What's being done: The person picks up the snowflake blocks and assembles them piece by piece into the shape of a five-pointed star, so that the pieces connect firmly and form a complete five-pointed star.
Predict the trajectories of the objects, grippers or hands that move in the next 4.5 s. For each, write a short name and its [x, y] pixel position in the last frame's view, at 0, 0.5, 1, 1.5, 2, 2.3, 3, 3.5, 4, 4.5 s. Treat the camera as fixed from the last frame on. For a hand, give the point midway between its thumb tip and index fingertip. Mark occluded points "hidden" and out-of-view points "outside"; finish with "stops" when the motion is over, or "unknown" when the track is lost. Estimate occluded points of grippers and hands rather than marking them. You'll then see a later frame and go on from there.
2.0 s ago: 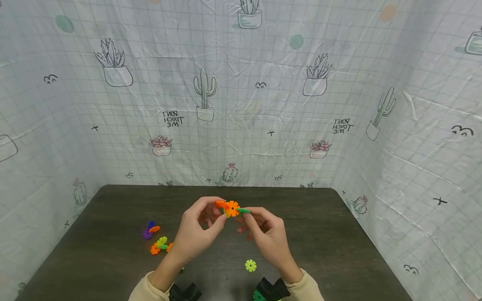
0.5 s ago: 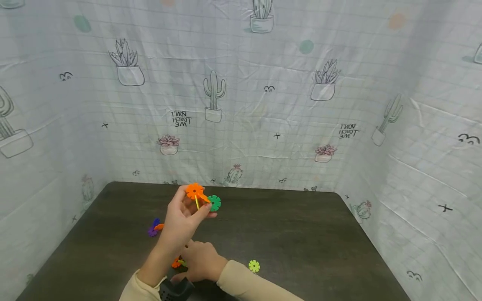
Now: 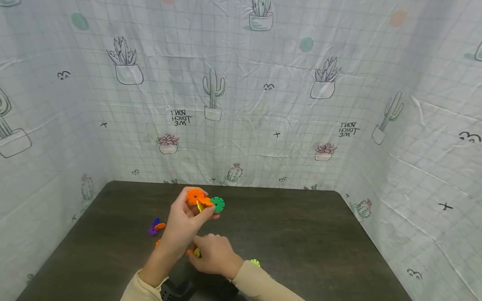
orange, yellow and dark green snowflake assembly: [205, 201] [222, 208] [228, 208] [227, 208] [227, 211] [226, 210] [226, 210] [229, 211] [235, 214] [231, 212]
orange, yellow and brown snowflake cluster: [197, 252] [262, 199] [261, 198] [260, 203] [258, 203] [258, 202] [256, 201] [257, 202] [262, 201] [251, 190]
left hand: [220, 200] [239, 207] [248, 209] [247, 208] [246, 214] [246, 213] [247, 212] [249, 213] [250, 211] [245, 207]
right hand: [200, 250] [268, 195] [270, 197] [267, 201] [263, 204] [263, 204] [262, 202] [263, 203] [267, 200] [274, 200]

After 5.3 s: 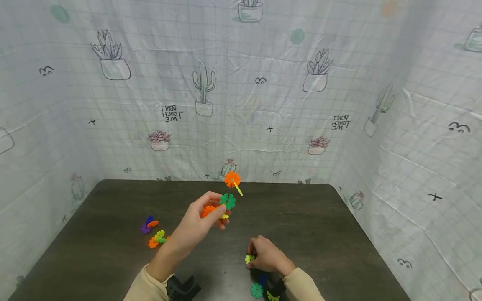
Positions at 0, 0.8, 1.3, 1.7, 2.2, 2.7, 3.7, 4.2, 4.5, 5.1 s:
orange, yellow and dark green snowflake assembly: [221, 207] [220, 200] [221, 202] [222, 201] [223, 200] [223, 200] [191, 196] [189, 195] [188, 195] [193, 195]
orange, yellow and brown snowflake cluster: [233, 182] [227, 176] [228, 176] [229, 175] [229, 175] [229, 176] [202, 170] [199, 167] [195, 165] [189, 169]
yellow snowflake disc: [249, 259] [242, 210] [233, 212] [233, 212] [233, 212] [232, 213] [206, 202] [203, 201] [204, 200] [211, 201]
orange, yellow and pink snowflake cluster: [170, 238] [170, 238] [170, 238] [170, 238] [170, 238] [170, 238] hidden hidden hidden [187, 239]
left hand: [235, 204] [235, 199] [236, 200] [236, 199] [236, 200] [236, 200] [212, 191] stops
right hand: [256, 259] [255, 211] [248, 212] [247, 212] [248, 212] [246, 212] [229, 200] unknown

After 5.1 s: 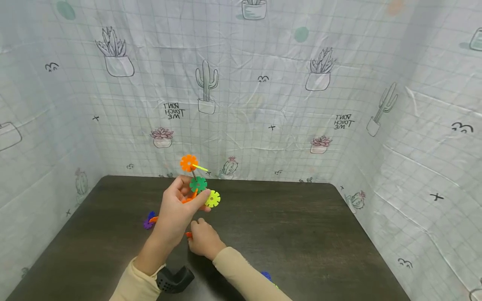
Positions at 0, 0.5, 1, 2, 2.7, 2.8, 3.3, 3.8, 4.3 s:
orange, yellow and dark green snowflake assembly: [195, 192] [196, 192] [202, 192] [207, 195] [209, 197] [209, 197] [214, 203] [216, 201] [217, 200]
orange, yellow and brown snowflake cluster: [191, 166] [192, 167] [194, 168] [202, 171] [204, 173] [204, 174] [208, 180] [211, 177] [213, 176]
yellow snowflake disc: [213, 198] [214, 197] [220, 197] [224, 199] [226, 202] [226, 203] [230, 208] [232, 205] [234, 203]
orange, yellow and pink snowflake cluster: [189, 236] [217, 207] [245, 195] [245, 204] [244, 205] [244, 206] [246, 210] [248, 208] [250, 206]
left hand: [215, 188] [215, 190] [222, 189] [228, 191] [230, 194] [231, 195] [236, 199] [238, 198] [237, 194]
right hand: [201, 235] [222, 207] [255, 204] [254, 204] [251, 207] [251, 207] [253, 211] [255, 209] [258, 207]

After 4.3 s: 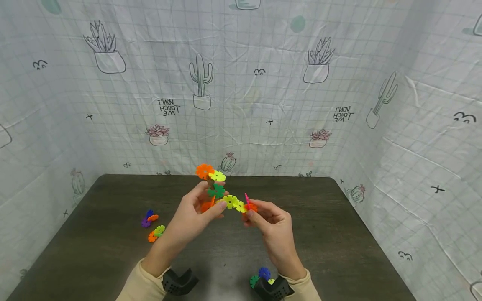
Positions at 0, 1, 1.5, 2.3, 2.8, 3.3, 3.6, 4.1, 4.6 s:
orange, yellow and dark green snowflake assembly: [213, 199] [207, 191] [207, 191] [202, 187] [202, 192] [205, 192] [209, 194] [212, 190] [211, 181]
orange, yellow and brown snowflake cluster: [209, 175] [216, 166] [220, 166] [223, 164] [224, 170] [228, 170] [236, 175] [238, 173] [239, 171]
yellow snowflake disc: [230, 201] [221, 196] [221, 197] [213, 195] [215, 199] [218, 200] [221, 202] [222, 200] [215, 196]
orange, yellow and pink snowflake cluster: [246, 205] [236, 205] [234, 207] [223, 209] [224, 210] [226, 212] [228, 216] [228, 217] [215, 218]
blue snowflake disc: [264, 273] [264, 273] [264, 273] [264, 271] [267, 271] [248, 207] [239, 201] [237, 200] [229, 206]
left hand: [233, 193] [237, 199] [238, 202] [229, 198] [229, 203] [232, 203] [234, 206] [235, 203] [225, 196]
right hand: [255, 205] [248, 206] [250, 209] [267, 277] [272, 271] [262, 208] [255, 199] [252, 198] [244, 204]

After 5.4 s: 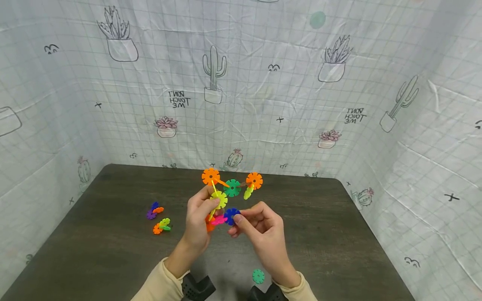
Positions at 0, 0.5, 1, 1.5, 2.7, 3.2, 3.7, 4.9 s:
orange, yellow and dark green snowflake assembly: [221, 182] [224, 184] [226, 182] [211, 176] [195, 169] [193, 168] [200, 168] [207, 166]
orange, yellow and brown snowflake cluster: [252, 184] [254, 185] [257, 183] [241, 174] [228, 161] [227, 161] [233, 163] [239, 160]
yellow snowflake disc: [219, 200] [222, 200] [223, 198] [211, 192] [196, 185] [196, 185] [202, 186] [208, 183]
orange, yellow and pink snowflake cluster: [215, 221] [218, 222] [220, 219] [207, 213] hidden hidden hidden [208, 209]
blue snowflake disc: [232, 217] [232, 218] [234, 212] [224, 207] [211, 196] [212, 196] [217, 198] [224, 196]
orange, yellow and light green snowflake cluster: [162, 227] [162, 227] [162, 227] [162, 227] hidden hidden hidden [252, 205]
left hand: [228, 199] [231, 201] [235, 198] [224, 192] [214, 187] [214, 185] [219, 189] [227, 186]
right hand: [246, 216] [246, 218] [248, 212] [242, 206] unknown

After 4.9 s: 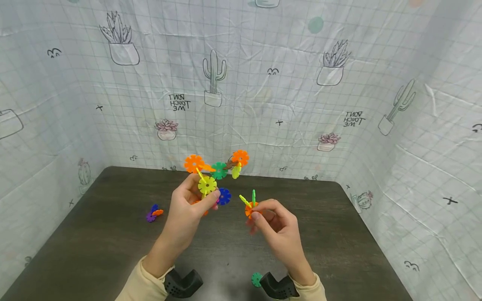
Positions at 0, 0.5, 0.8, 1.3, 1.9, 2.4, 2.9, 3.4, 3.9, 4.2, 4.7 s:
orange, yellow and dark green snowflake assembly: [206, 168] [208, 170] [213, 173] [214, 174] [219, 175] [223, 175] [229, 176] [236, 167] [235, 170] [232, 169] [227, 166]
orange, yellow and brown snowflake cluster: [238, 162] [240, 165] [244, 170] [245, 172] [248, 176] [254, 180] [257, 182] [265, 179] [263, 184] [261, 183] [256, 179]
yellow snowflake disc: [207, 185] [209, 188] [212, 191] [213, 192] [215, 192] [220, 192] [223, 192] [229, 184] [225, 184] [223, 183] [217, 181]
orange, yellow and pink snowflake cluster: [207, 210] [208, 214] [209, 216] [209, 219] [207, 205] [209, 204] [211, 206] [216, 201] [210, 199] [207, 199] [202, 196]
blue snowflake disc: [223, 196] [225, 199] [227, 203] [228, 203] [230, 206] [232, 205] [234, 205] [237, 198] [232, 198] [229, 197] [223, 196]
orange, yellow and light green snowflake cluster: [250, 206] [248, 208] [247, 209] [247, 210] [246, 212] [249, 212] [252, 212] [258, 207] [251, 210] [245, 212] [240, 211]
left hand: [226, 187] [227, 191] [230, 194] [231, 195] [231, 195] [235, 193] [239, 194] [240, 198] [246, 195] [244, 191] [239, 193]

